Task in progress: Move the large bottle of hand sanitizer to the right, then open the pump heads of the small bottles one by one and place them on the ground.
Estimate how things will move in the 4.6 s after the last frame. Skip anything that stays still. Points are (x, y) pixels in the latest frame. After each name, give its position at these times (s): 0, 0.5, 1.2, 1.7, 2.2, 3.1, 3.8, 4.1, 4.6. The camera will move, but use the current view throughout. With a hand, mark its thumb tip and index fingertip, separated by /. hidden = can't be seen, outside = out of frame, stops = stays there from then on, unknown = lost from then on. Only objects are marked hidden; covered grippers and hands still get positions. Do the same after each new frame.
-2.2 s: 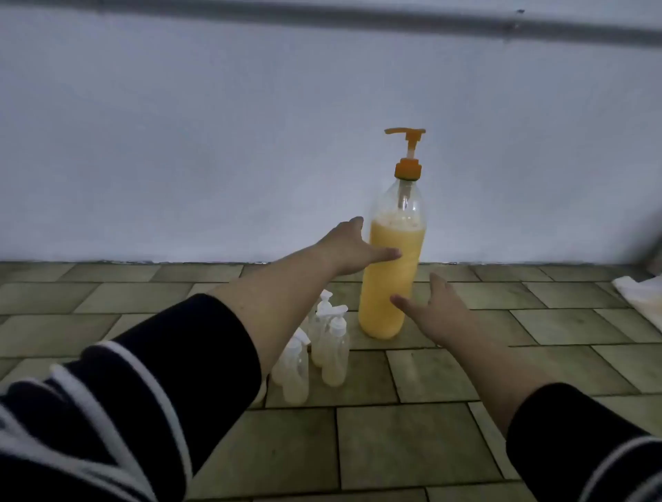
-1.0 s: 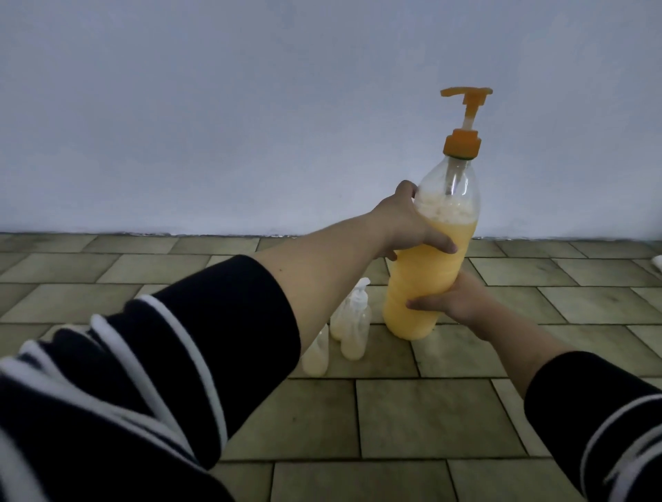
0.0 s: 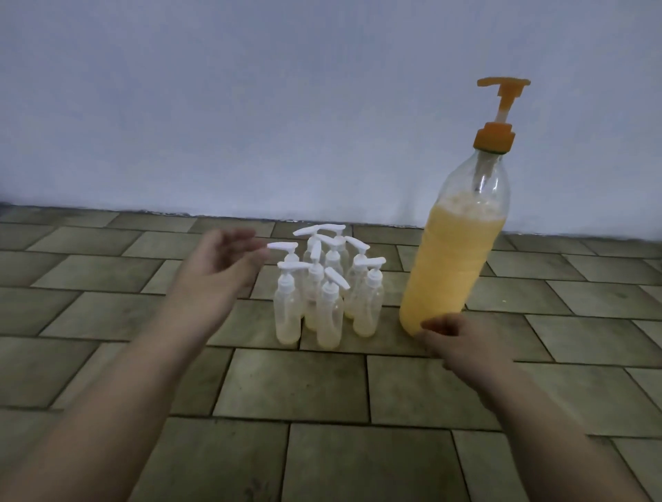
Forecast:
small clear bottle: (368, 307) (369, 310) (346, 350) (367, 353) (295, 359) (290, 365) stops
small clear bottle: (288, 314) (288, 314) (288, 314) (288, 314) (288, 314) (269, 310) (290, 313) (311, 313) (317, 311)
white pump head with tube: (373, 277) (382, 279) (366, 287) (414, 285) (480, 383) (449, 383) stops
white pump head with tube: (287, 281) (287, 281) (287, 281) (287, 281) (287, 281) (259, 275) (311, 242) (334, 232) (470, 185)
left hand: (264, 251)/(259, 231) (301, 356)/(297, 338) (371, 358)/(375, 344) (384, 374)/(373, 341) (315, 373)/(297, 347) (278, 304)/(265, 291) (295, 299)/(319, 296) (312, 298)/(340, 295) (337, 322)/(328, 278)
right hand: (414, 330)/(420, 323) (368, 277)/(380, 287) (387, 301)/(383, 252) (418, 303)/(408, 264) (476, 388)/(488, 384) (373, 329)/(382, 314) (325, 242)/(319, 221) (365, 251)/(367, 203) (481, 170)/(498, 127)

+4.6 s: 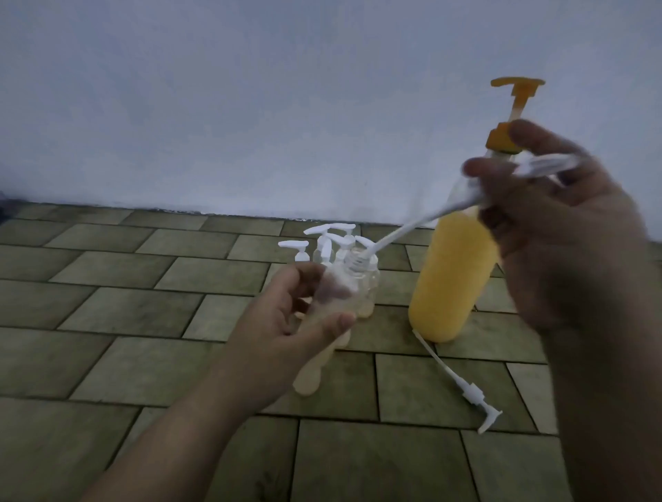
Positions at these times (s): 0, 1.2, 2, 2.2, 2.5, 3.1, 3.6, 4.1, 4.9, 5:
small clear bottle: (331, 308) (275, 348) stops
small clear bottle: (302, 281) (302, 281) (279, 249) (298, 261) (315, 285) (319, 279) (297, 256) (277, 308) stops
white pump head with tube: (486, 186) (451, 396) stops
white pump head with tube: (302, 257) (302, 257) (281, 208) (323, 204) (331, 217) (346, 204) (491, 171) (464, 368) (457, 376) (459, 375)
left hand: (350, 319)/(341, 277) (229, 290)/(231, 274) (296, 251)/(287, 220) (326, 258)/(308, 225) (339, 268)/(341, 247) (345, 263)/(349, 240) (310, 255)/(302, 227) (278, 318)/(284, 286) (356, 302)/(340, 288) (351, 300)/(336, 291)
right hand: (497, 171)/(514, 128) (447, 383)/(447, 383) (381, 245)/(385, 232) (309, 197)/(329, 186) (321, 217)/(331, 210) (353, 222)/(373, 167) (484, 177)/(514, 150) (453, 377)/(473, 390) (453, 370)/(448, 368) (456, 365)/(448, 365)

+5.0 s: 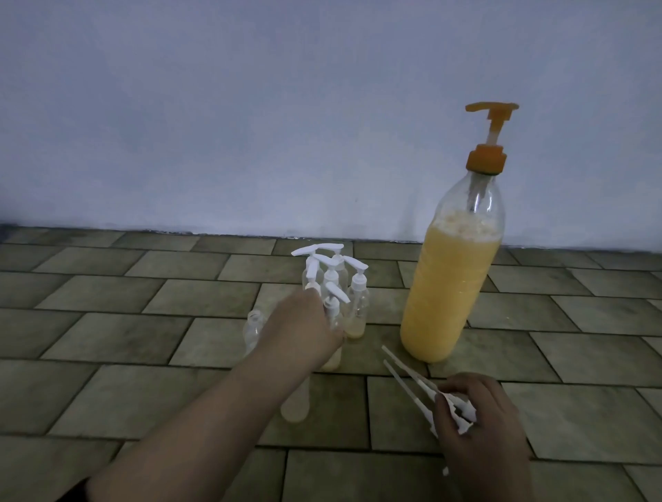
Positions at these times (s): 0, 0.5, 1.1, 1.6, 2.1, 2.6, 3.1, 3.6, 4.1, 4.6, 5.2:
small clear bottle: (330, 342) (331, 345) (343, 308) (364, 355) (361, 325) (251, 247) (250, 306) stops
small clear bottle: (312, 322) (312, 322) (312, 322) (312, 322) (312, 322) (312, 322) (312, 322) (312, 322) (312, 323) (317, 325) (329, 312)
white pump head with tube: (331, 304) (332, 316) (370, 260) (396, 271) (438, 246) (472, 361) (412, 439) (402, 436) (393, 453) stops
white pump head with tube: (312, 287) (312, 287) (312, 287) (312, 287) (312, 287) (312, 287) (312, 287) (312, 287) (314, 290) (319, 290) (349, 271)
left hand: (338, 323)/(323, 314) (338, 332)/(328, 328) (381, 310)/(367, 287) (375, 315)/(393, 327) (392, 338)/(386, 307) (272, 251)/(253, 220) (256, 315)/(260, 296) (227, 319)/(237, 292) (331, 314)/(315, 296) (334, 319)/(319, 301) (359, 311)/(349, 283)
right hand: (445, 389)/(439, 389) (397, 363)/(399, 345) (349, 265)/(355, 266) (374, 289)/(377, 216) (447, 255)/(452, 189) (461, 366)/(484, 375) (414, 435)/(410, 428) (392, 438)/(388, 427) (389, 433)/(385, 425) (376, 367)/(372, 359) (330, 278)/(337, 271)

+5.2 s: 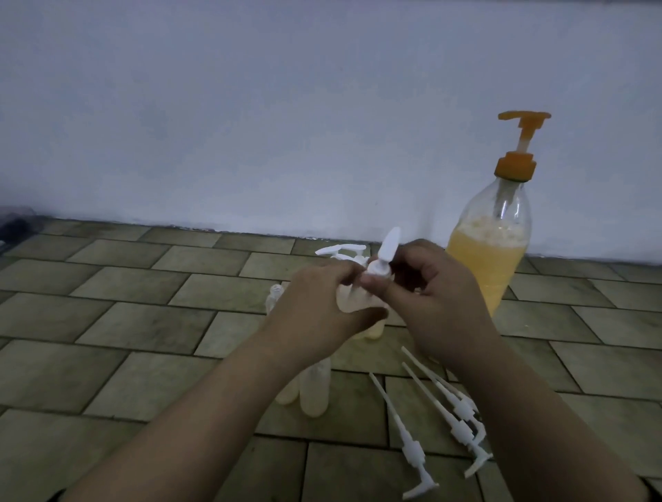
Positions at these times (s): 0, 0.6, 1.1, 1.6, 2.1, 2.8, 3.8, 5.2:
small clear bottle: (358, 308) (365, 321) (369, 298) (331, 299) (329, 335) stops
small clear bottle: (334, 282) (334, 282) (334, 282) (334, 282) (334, 282) (334, 282) (303, 204) (380, 343)
white pump head with tube: (379, 270) (413, 263) (406, 259) (534, 259) (438, 413) (426, 412) (430, 418) (430, 418)
white pump head with tube: (335, 261) (335, 261) (335, 261) (335, 261) (335, 261) (335, 261) (310, 142) (502, 250)
left hand: (386, 309)/(377, 282) (392, 312)/(396, 304) (389, 305)/(388, 292) (350, 303)/(343, 270) (334, 342)/(344, 316) (321, 291)/(323, 268) (308, 169)/(325, 183) (407, 342)/(407, 320)
right hand: (361, 275)/(368, 269) (388, 273)/(408, 210) (400, 272)/(415, 220) (530, 265)/(551, 232) (416, 440)/(431, 422) (420, 407)/(424, 407) (437, 276)/(437, 259) (511, 261)/(514, 204)

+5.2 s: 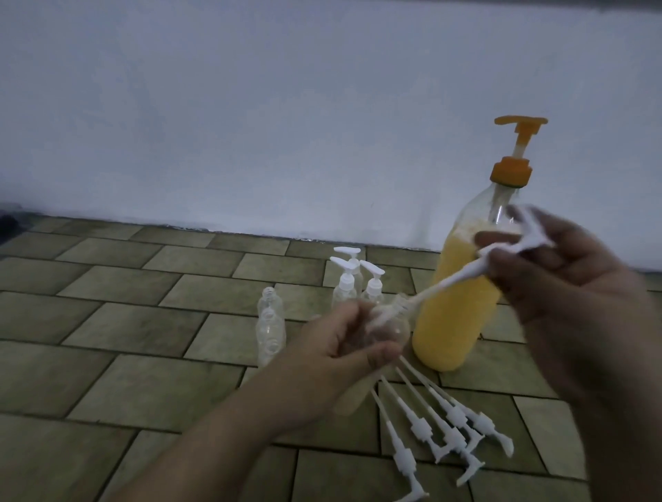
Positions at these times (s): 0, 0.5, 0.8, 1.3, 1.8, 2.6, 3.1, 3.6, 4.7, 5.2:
small clear bottle: (370, 352) (303, 267) (312, 300) (321, 310) stops
small clear bottle: (343, 300) (343, 300) (343, 300) (343, 300) (342, 309) (353, 302) (379, 370) (388, 384) hidden (352, 376)
white pump head with tube: (496, 259) (462, 388) (424, 425) (412, 436) (413, 441) stops
white pump head with tube: (346, 281) (346, 281) (346, 281) (346, 281) (346, 280) (361, 223) (405, 298) (414, 308) (438, 415) (443, 420)
left hand: (399, 350)/(400, 326) (325, 257)/(312, 239) (322, 298)/(321, 281) (348, 302)/(335, 298) (354, 309)/(342, 295) (353, 258)/(376, 270) (391, 326)/(416, 343) (400, 340)/(421, 358) (383, 362)/(385, 324) (380, 298)/(375, 299)
right hand: (506, 268)/(510, 211) (452, 396)/(469, 400) (415, 436)/(418, 428) (406, 439)/(410, 429) (412, 430)/(414, 422) (443, 229)/(432, 207) (426, 315)/(420, 244) (441, 328)/(424, 268) (429, 420)/(438, 407) (426, 417)/(435, 407)

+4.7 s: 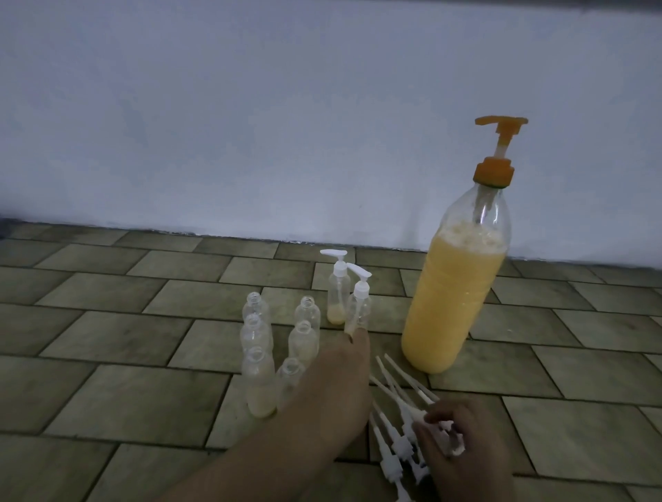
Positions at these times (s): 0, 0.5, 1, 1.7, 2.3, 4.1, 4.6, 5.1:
small clear bottle: (358, 314) (356, 318) (358, 316) (378, 314) (365, 320) (289, 272) (290, 308) (289, 311)
white pump head with tube: (361, 288) (365, 285) (363, 283) (369, 251) (412, 239) (447, 413) (430, 425) (414, 436)
left hand: (370, 367)/(372, 328) (367, 301)/(362, 303) (373, 311)/(361, 309) (396, 291)/(394, 271) (358, 280)/(399, 312) (305, 277)/(294, 254) (296, 312)/(300, 285) (316, 268)/(311, 263)
right hand: (417, 425)/(426, 412) (414, 422)/(422, 412) (421, 421)/(422, 406) (354, 263)/(369, 246) (392, 249)/(373, 267) (436, 413)/(453, 416) unknown

